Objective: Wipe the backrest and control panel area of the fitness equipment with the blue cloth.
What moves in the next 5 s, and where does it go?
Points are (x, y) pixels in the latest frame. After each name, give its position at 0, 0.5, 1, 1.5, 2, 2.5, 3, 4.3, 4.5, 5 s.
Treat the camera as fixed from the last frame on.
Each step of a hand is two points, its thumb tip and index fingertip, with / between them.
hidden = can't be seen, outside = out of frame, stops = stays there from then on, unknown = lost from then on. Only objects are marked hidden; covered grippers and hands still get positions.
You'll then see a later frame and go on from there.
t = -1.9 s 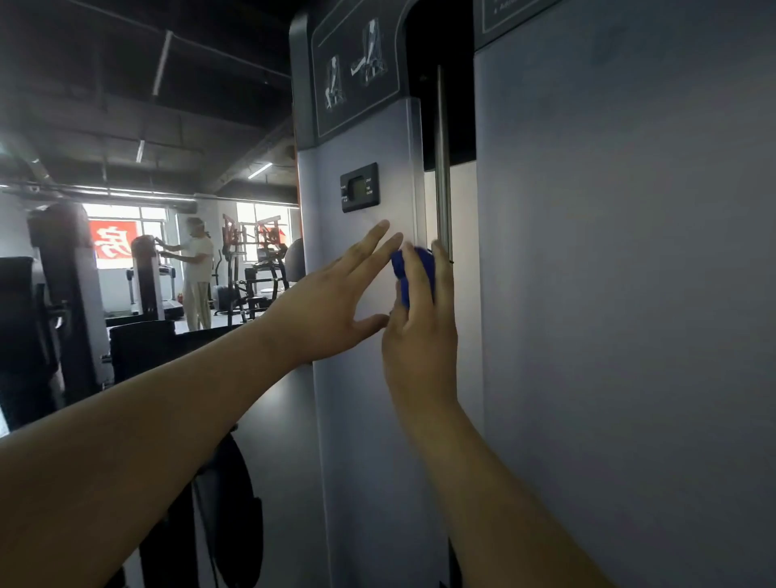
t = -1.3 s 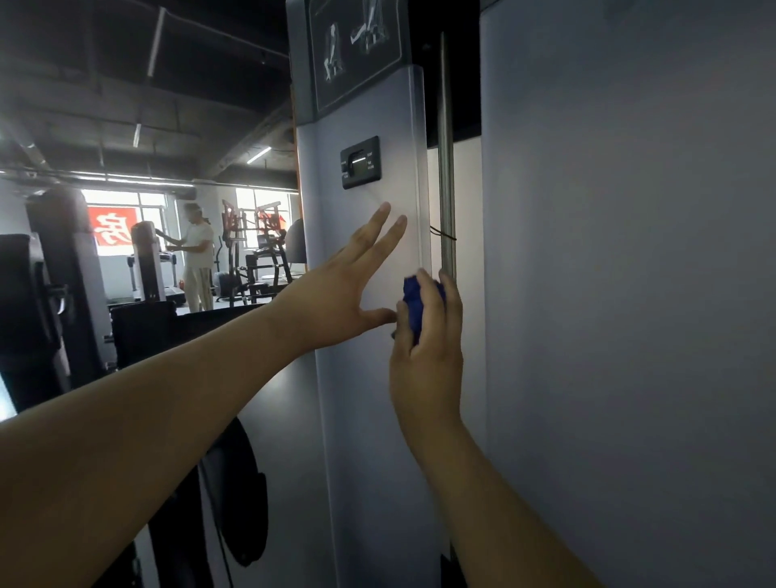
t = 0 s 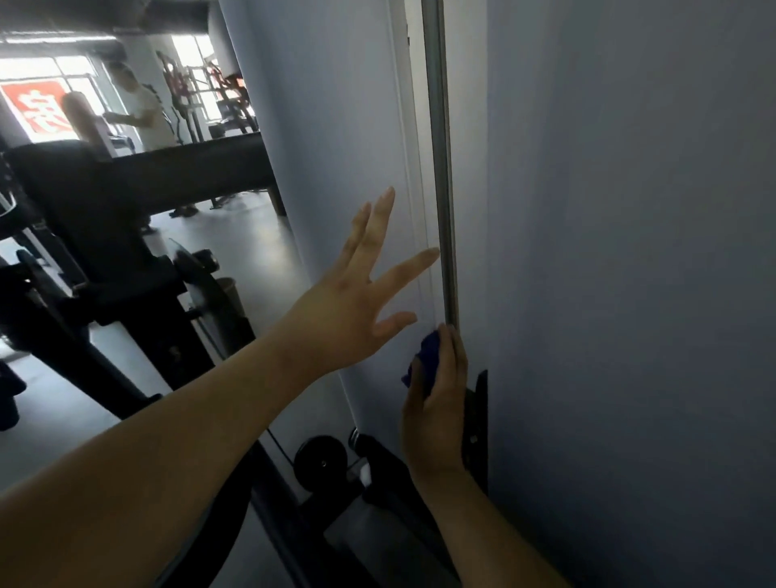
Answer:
blue cloth: (427, 359) (431, 400) (426, 405) (422, 374) (419, 320) (423, 236) (478, 161) (473, 97) (461, 17) outside
left hand: (412, 313)/(429, 247) (415, 357)/(431, 296) (411, 373)/(430, 313) (407, 350)/(418, 298) (414, 312)/(412, 265) (433, 237)/(427, 180) (475, 166)/(465, 109) (490, 102)/(467, 11) (479, 17)/outside outside
right hand: (417, 363)/(445, 325) (423, 409)/(447, 374) (421, 414)/(445, 380) (413, 383)/(435, 347) (409, 327)/(428, 274) (423, 286)/(408, 198) (498, 331)/(488, 283) (553, 303)/(530, 242) (553, 233)/(540, 151) (596, 43)/outside

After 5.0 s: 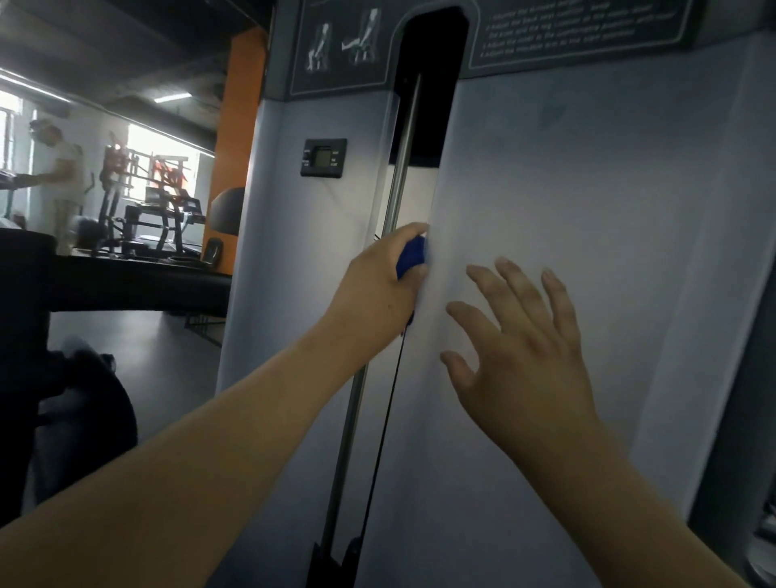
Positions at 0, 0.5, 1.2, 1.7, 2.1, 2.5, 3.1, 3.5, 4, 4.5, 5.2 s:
blue cloth: (411, 257) (429, 174) (445, 68) (448, 45) (447, 73) (414, 257) (400, 311) (397, 318) (391, 372) (386, 421) (373, 473)
left hand: (418, 264)/(421, 226) (436, 182)/(443, 148) (457, 75)/(446, 48) (462, 54)/(444, 30) (460, 87)/(456, 53) (430, 258)/(432, 235) (416, 314)/(407, 292) (411, 322)/(401, 300) (406, 377)/(401, 353) (398, 429)/(400, 403) (417, 499)/(391, 446)
right hand: (455, 351)/(462, 307) (460, 324)/(466, 284) (498, 96)/(512, 24) (498, 93)/(510, 26) (494, 100)/(506, 30) (468, 323)/(459, 251) (462, 397)/(452, 344) (462, 397)/(453, 342) (455, 419)/(447, 357) (450, 452)/(440, 393) (434, 479)/(426, 427)

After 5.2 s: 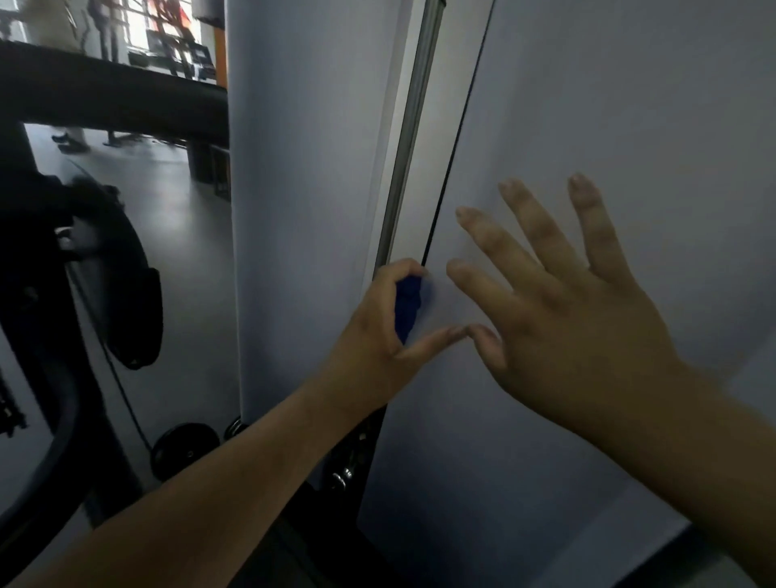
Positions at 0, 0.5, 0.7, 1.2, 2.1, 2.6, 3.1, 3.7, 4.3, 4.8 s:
blue cloth: (407, 306) (391, 364) (391, 356) (379, 424) (367, 472) (360, 508) (356, 518) (345, 547) (347, 554) (344, 559)
left hand: (460, 334)/(430, 277) (445, 397)/(409, 335) (439, 393)/(407, 333) (411, 441)/(390, 392) (400, 486)/(382, 442) (375, 512)/(366, 472) (361, 532)/(360, 488) (349, 557)/(359, 523) (368, 578)/(354, 529) (347, 581)/(346, 534)
right hand: (483, 313)/(478, 255) (472, 337)/(463, 283) (460, 367)/(445, 321) (444, 418)/(435, 383) (425, 499)/(408, 461) (412, 549)/(399, 511) (409, 558)/(396, 518) (408, 567)/(394, 519) (383, 572)/(377, 531) (382, 576)/(376, 537)

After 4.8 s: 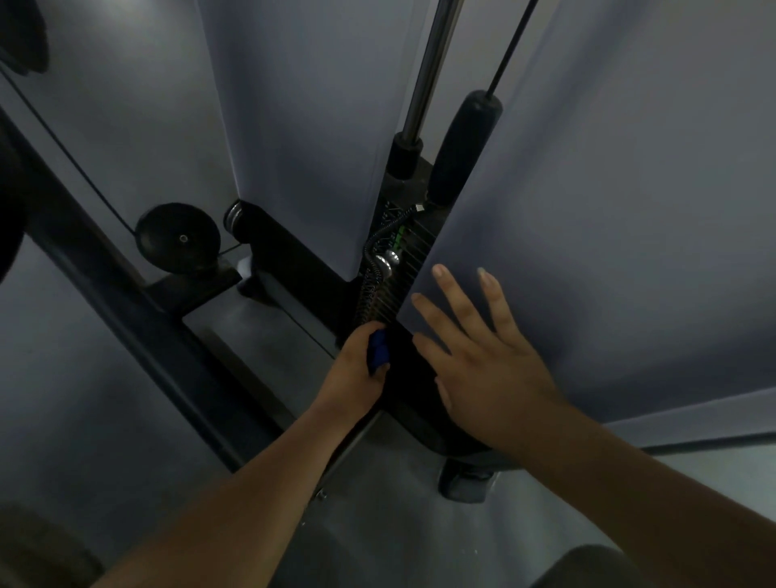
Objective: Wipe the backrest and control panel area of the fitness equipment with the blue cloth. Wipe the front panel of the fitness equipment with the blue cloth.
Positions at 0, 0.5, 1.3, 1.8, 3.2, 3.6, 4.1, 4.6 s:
blue cloth: (378, 350) (373, 372) (370, 349) (366, 323) hidden hidden hidden hidden
left hand: (382, 368)/(380, 327) (378, 386)/(373, 347) (359, 368)/(365, 343) (342, 327)/(363, 271) unknown
right hand: (441, 368)/(429, 329) (437, 366)/(430, 328) (436, 367)/(428, 325) (394, 350)/(378, 263) unknown

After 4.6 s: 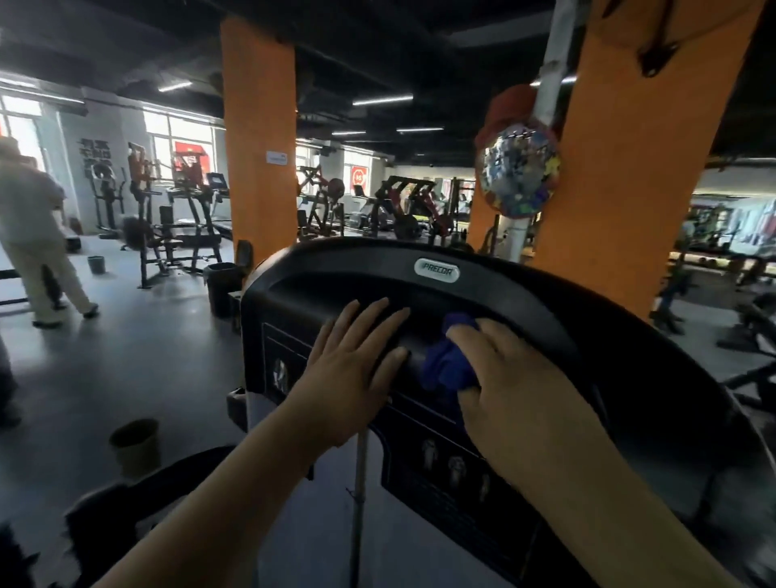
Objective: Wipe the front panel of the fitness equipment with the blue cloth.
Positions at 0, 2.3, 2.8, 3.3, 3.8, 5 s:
blue cloth: (450, 361) (697, 360) (671, 334) (622, 313) (593, 309) (449, 271)
left hand: (399, 348)/(404, 305) (656, 357)/(619, 304) unknown
right hand: (462, 384)/(450, 321) (693, 345)/(671, 315) (667, 323)/(657, 302) (626, 312)/(616, 292) (599, 309)/(584, 284) (454, 263)/(439, 250)

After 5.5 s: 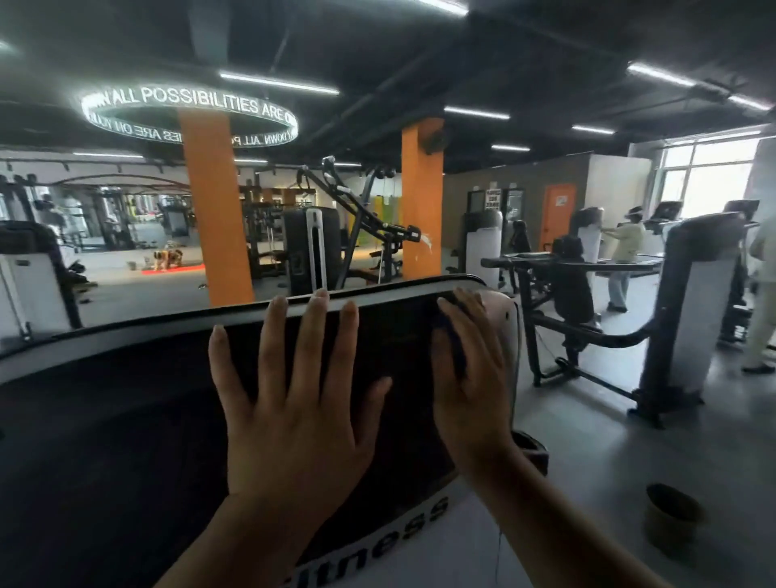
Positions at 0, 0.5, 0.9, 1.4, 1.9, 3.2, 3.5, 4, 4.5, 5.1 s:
blue cloth: (453, 343) (494, 370) (468, 403) (440, 462) (482, 418) (399, 424) (337, 403) (201, 512) (83, 534) (8, 583)
left hand: (374, 381)/(334, 310) (432, 374)/(404, 319) (414, 447)/(397, 399) (377, 486)/(352, 443) (342, 496)/(305, 457) (264, 513)/(203, 481) (261, 519)/(204, 481) (185, 549)/(99, 516) (108, 578)/(8, 538) outside
right hand: (438, 331)/(441, 299) (482, 358)/(484, 322) (459, 409)/(464, 366) (424, 483)/(424, 439) (469, 421)/(487, 381) (389, 456)/(380, 410) (342, 422)/(329, 372) (229, 536)/(184, 489) (112, 535)/(52, 492) outside

